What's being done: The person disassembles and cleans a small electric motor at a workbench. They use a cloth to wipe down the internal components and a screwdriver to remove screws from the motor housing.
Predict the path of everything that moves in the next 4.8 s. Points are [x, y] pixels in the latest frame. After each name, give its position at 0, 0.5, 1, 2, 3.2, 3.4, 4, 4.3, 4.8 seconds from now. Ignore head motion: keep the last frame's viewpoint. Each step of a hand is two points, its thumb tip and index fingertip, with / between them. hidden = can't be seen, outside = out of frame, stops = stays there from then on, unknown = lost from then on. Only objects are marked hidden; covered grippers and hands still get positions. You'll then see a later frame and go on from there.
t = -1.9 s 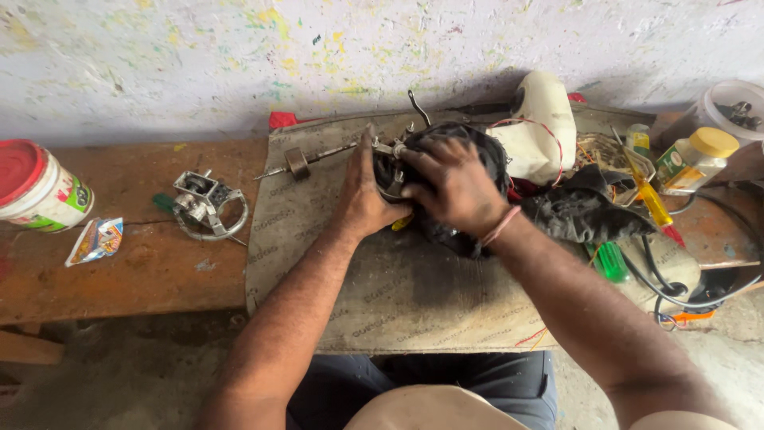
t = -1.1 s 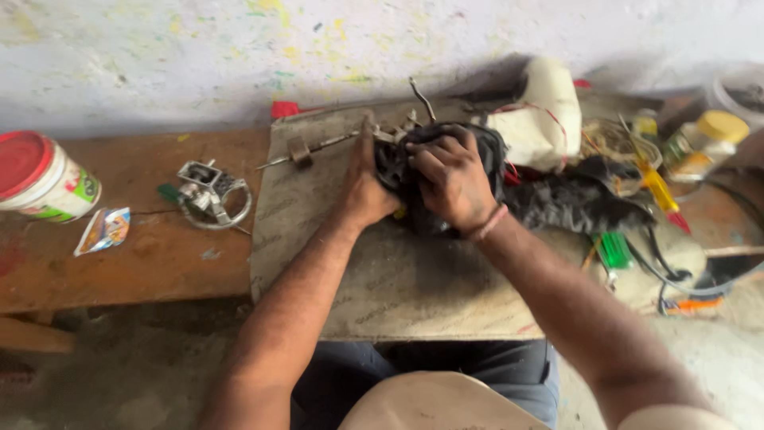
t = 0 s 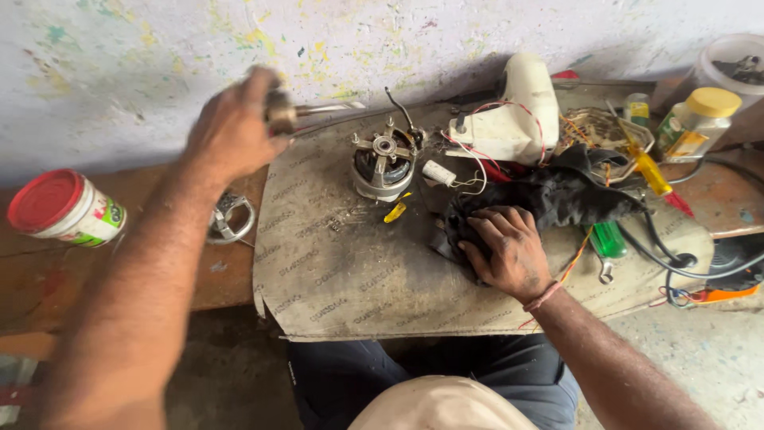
black cloth rag: [525, 209] [523, 208] [521, 208] [522, 208] [490, 245] stops
metal rotor with shaft: [282, 112] [357, 103] [383, 114] [383, 121] [369, 142] stops
left hand: [287, 137]/[276, 91] [347, 95]/[372, 83] [375, 126]/[366, 107] [368, 128]/[369, 111] [409, 202]/[341, 145] [405, 193]/[342, 143] stops
right hand: [465, 245]/[470, 219] [463, 245]/[468, 220] [462, 244]/[467, 218] [462, 244]/[469, 219] [373, 158]/[388, 134] [381, 161]/[379, 142] [392, 159]/[381, 129] [375, 145]/[393, 104] [380, 157]/[394, 131]

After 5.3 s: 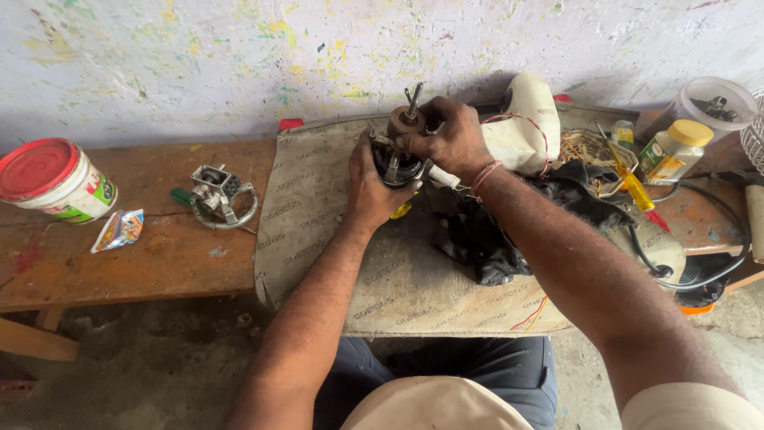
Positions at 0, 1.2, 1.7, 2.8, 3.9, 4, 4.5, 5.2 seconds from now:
metal rotor with shaft: [407, 123] [406, 121] [405, 122] [405, 123] [473, 66] [477, 88] [411, 188] [362, 190]
left hand: [417, 185]/[363, 128] [418, 185]/[363, 129] [419, 185]/[364, 129] [418, 185]/[365, 129] [413, 183]/[360, 130] [394, 172]/[360, 133] [418, 192]/[424, 193] [345, 188]/[366, 180]
right hand: [404, 142]/[420, 120] [401, 140]/[420, 120] [401, 143]/[420, 124] [401, 140]/[420, 123] [490, 71]/[474, 74] [503, 91]/[480, 89] [420, 183]/[419, 186] [404, 209]/[411, 191]

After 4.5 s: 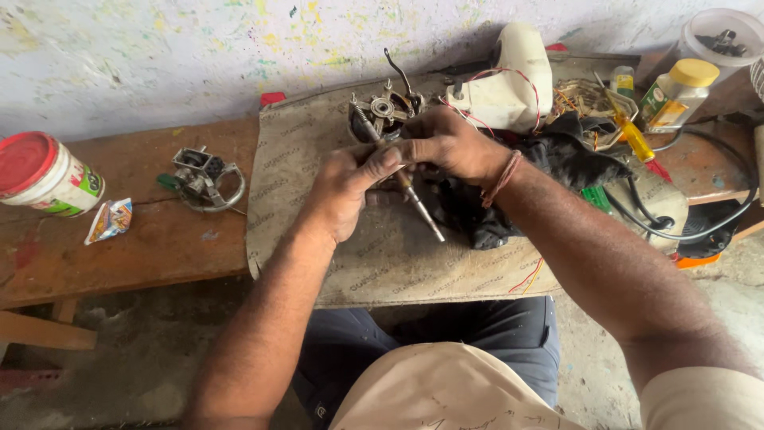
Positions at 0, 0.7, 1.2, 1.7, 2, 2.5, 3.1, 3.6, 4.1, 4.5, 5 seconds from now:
black cloth rag: [501, 197] [501, 197] [501, 197] [501, 175] [504, 174] [511, 170] [491, 159] [477, 191] [518, 143] [479, 146] [462, 159]
metal rotor with shaft: [384, 155] [335, 161] [325, 160] [253, 137] [248, 140] [245, 147] [245, 139] stops
left hand: [393, 160]/[403, 161] [318, 161]/[342, 152] [309, 144]/[334, 155] [278, 124]/[249, 126] [267, 133]/[233, 125] [273, 139]/[236, 132] [418, 182]/[405, 127] [438, 221]/[442, 216] [420, 215]/[421, 158] [405, 155]/[342, 80] [398, 154]/[342, 87]
right hand: [397, 151]/[398, 155] [383, 179]/[389, 160] [404, 204]/[413, 172] [460, 198]/[465, 185] [461, 198]/[466, 186] [457, 214]/[469, 185] [513, 149]/[516, 138] [415, 258]/[420, 207] [529, 109]/[536, 83] [416, 107]/[401, 77] [419, 128]/[407, 107]

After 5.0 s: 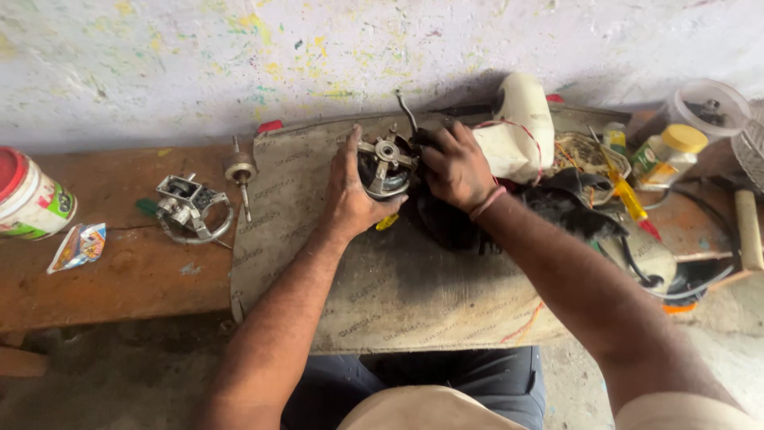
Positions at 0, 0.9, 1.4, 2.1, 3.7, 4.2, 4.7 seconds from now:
black cloth rag: [472, 209] [487, 207] [481, 177] [475, 196] [462, 159] [510, 174] [483, 197]
left hand: [404, 197]/[354, 128] [402, 197]/[354, 131] [406, 197]/[356, 128] [405, 199]/[355, 131] [394, 133]/[386, 133] [403, 156]/[353, 105] [412, 193]/[351, 120]
right hand: [428, 173]/[418, 151] [432, 165]/[433, 157] [471, 107]/[466, 90] [445, 129]/[425, 126] [439, 98]/[448, 97] [545, 115]/[555, 93] [435, 160]/[414, 130]

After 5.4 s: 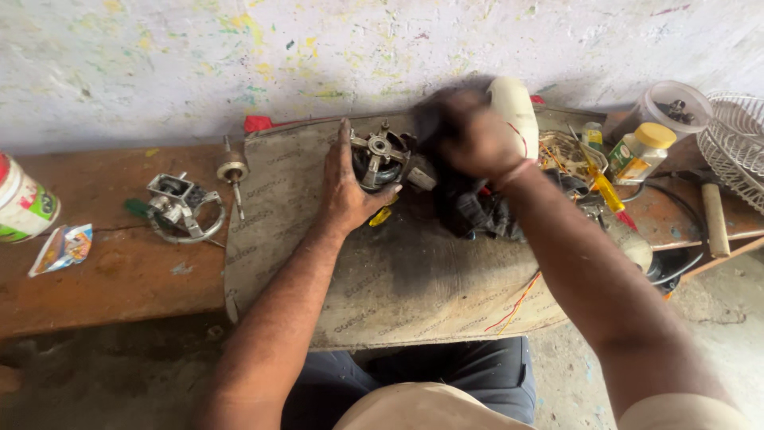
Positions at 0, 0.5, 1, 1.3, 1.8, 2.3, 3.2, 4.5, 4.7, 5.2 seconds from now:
black cloth rag: [466, 185] [465, 189] [464, 185] [462, 189] [464, 177] [470, 186] [551, 160] [516, 223] [512, 227] [472, 214]
yellow-handled screwdriver: [603, 188] [603, 188] [603, 188] [603, 188] [603, 188] [603, 188] [603, 188] [603, 188] [603, 188] [651, 177]
left hand: [397, 188]/[341, 122] [397, 189]/[342, 123] [400, 188]/[346, 120] [402, 188]/[347, 121] [401, 188]/[348, 122] [402, 188]/[347, 122] [399, 191]/[347, 135] [504, 233]/[502, 187] [496, 240]/[492, 196] [451, 226]/[443, 184]
right hand: [450, 134]/[441, 100] [422, 138]/[414, 129] [424, 152]/[426, 131] [429, 144]/[433, 141] [440, 116]/[441, 99] [429, 155]/[421, 143] [576, 130]/[547, 113] [576, 248]/[599, 242] [615, 217]/[639, 216] [680, 209]/[680, 212]

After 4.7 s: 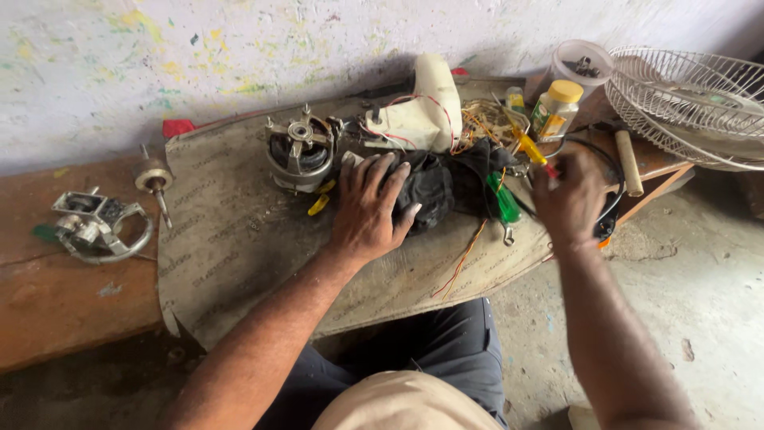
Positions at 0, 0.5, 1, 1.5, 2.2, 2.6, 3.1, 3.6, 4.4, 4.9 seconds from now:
black cloth rag: [424, 189] [371, 180] stops
yellow-handled screwdriver: [526, 145] [539, 120] [433, 204] [401, 172] [413, 159] [417, 158] [402, 173] [422, 152] [404, 166] [405, 176]
left hand: [419, 206]/[406, 164] [368, 198]/[348, 157] [340, 195]/[341, 169] [312, 168]/[253, 117] [310, 168]/[257, 121] [308, 167]/[257, 120] stops
right hand: [530, 168]/[550, 163] [567, 146]/[567, 148] [380, 217]/[380, 188] [360, 144]/[365, 138] [361, 139]/[367, 142] [361, 140]/[365, 143] [360, 137]/[363, 139] [364, 140]/[365, 142] [361, 145]/[365, 148] [356, 151]/[360, 149]

